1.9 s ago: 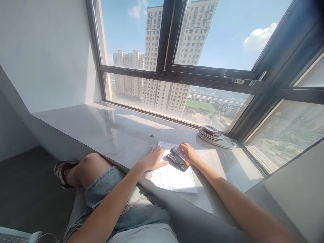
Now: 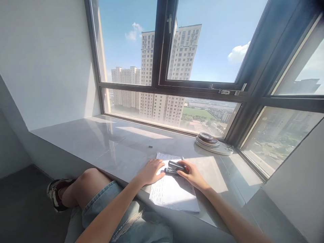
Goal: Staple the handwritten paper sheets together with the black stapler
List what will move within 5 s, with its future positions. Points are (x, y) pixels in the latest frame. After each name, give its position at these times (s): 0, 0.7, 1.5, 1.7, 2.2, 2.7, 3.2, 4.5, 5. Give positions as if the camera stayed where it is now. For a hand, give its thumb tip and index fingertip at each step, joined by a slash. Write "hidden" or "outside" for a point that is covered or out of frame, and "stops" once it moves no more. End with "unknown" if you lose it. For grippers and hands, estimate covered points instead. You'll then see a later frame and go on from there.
right hand: (179, 170)/(177, 164) (180, 173)/(177, 165) (188, 169)/(180, 164) stops

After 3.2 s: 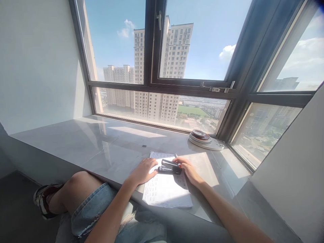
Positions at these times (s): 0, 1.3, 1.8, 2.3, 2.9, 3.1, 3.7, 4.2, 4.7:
black stapler: (170, 167) (170, 167) (170, 167) (170, 167) (170, 168) (170, 167) (169, 167) (172, 161) (166, 166)
left hand: (156, 172)/(159, 165) (157, 172)/(160, 165) (157, 172)/(160, 165) (157, 172)/(160, 165) (160, 175)/(160, 161) (159, 175)/(158, 158) (159, 170)/(158, 157) (147, 159)/(153, 159) (148, 159)/(158, 161)
right hand: (181, 167)/(174, 163) (180, 167)/(174, 163) (180, 167)/(174, 164) (180, 167)/(173, 163) (178, 165)/(173, 163) (178, 164)/(172, 163) (171, 172)/(169, 163) (174, 164)/(173, 159) (175, 169)/(167, 166)

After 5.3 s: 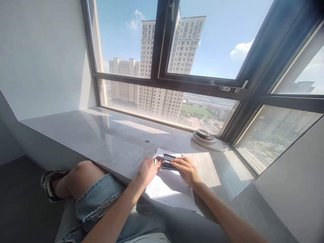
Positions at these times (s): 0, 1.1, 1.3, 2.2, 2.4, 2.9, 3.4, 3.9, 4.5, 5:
strip of staples: (155, 161) (161, 164) (163, 164) (168, 167) (169, 168) (170, 168) (170, 168) (171, 168) (193, 160) (191, 156)
left hand: (153, 156)/(160, 156) (163, 167)/(166, 161) (164, 167)/(168, 162) (168, 168)/(174, 168) (169, 168)/(174, 169) (169, 169)/(171, 172) (169, 170)/(171, 173) (169, 170)/(171, 173) (169, 170)/(170, 172) (164, 161)/(167, 164)
right hand: (177, 166)/(170, 164) (176, 164)/(176, 158) (175, 163)/(175, 159) (174, 169)/(171, 162) (174, 169)/(171, 164) (174, 169)/(172, 166) (176, 169)/(173, 165) (175, 170)/(174, 169) (196, 161)/(193, 162) (193, 161)/(195, 155)

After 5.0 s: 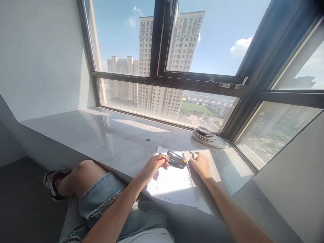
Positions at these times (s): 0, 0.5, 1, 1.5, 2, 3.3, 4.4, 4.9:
black stapler: (176, 160) (176, 160) (182, 157) (183, 157) (181, 157) stops
strip of staples: (147, 140) (148, 143) (148, 145) (149, 140) (160, 140) (163, 148) (163, 153) (162, 153)
left hand: (165, 159)/(168, 161) (149, 145)/(152, 140) (146, 145)/(150, 146) (146, 143)/(150, 141) (157, 142)/(161, 141) (160, 150)/(164, 149) (163, 155)/(164, 155) (163, 156)/(164, 155)
right hand: (193, 159)/(195, 153) (189, 155)/(189, 156) (185, 154)/(186, 157) (185, 154)/(185, 158) stops

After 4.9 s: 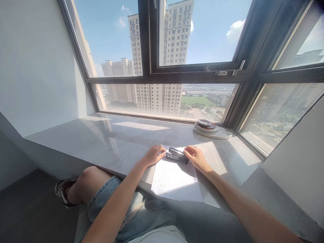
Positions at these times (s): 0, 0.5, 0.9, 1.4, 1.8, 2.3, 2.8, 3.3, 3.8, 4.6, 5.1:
black stapler: (177, 156) (177, 156) (177, 155) (175, 155) (175, 154) (180, 152) (192, 151) (192, 155) (189, 158) (188, 157) (186, 159)
handwritten paper sheets: (175, 175) (175, 175) (175, 175) (175, 175) (175, 175) (177, 176) (170, 164) (170, 164) stops
left hand: (165, 154)/(166, 153) (165, 154)/(166, 153) (158, 147)/(160, 148) (162, 152)/(164, 151) (167, 154)/(170, 152) (165, 153)/(167, 148) (155, 149)/(157, 147) (153, 149)/(155, 146) (156, 149)/(158, 145) (178, 169)/(186, 168) (178, 170)/(185, 169)
right hand: (184, 151)/(185, 154) (184, 151)/(185, 154) (184, 150)/(185, 153) (179, 156)/(180, 154) (179, 157)/(179, 156) (182, 153)/(182, 149) (195, 154)/(193, 148) (197, 157)/(190, 152) (192, 151)/(192, 156) (189, 149)/(194, 157) (187, 148)/(189, 158)

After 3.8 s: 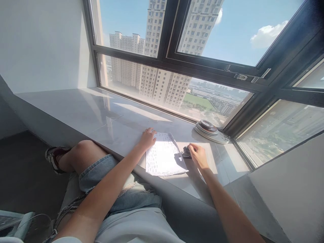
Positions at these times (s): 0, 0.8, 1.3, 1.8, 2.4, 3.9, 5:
left hand: (155, 138)/(157, 134) (173, 161)/(181, 161) (173, 162)/(180, 162) (172, 162)/(179, 162) (173, 161)/(179, 161) (173, 162)/(177, 162) (173, 161)/(179, 156)
right hand: (191, 147)/(190, 152) (188, 145)/(191, 153) (186, 144)/(186, 153) (186, 146)/(185, 154) (185, 147)/(185, 154) (179, 150)/(181, 152) (184, 146)/(185, 150)

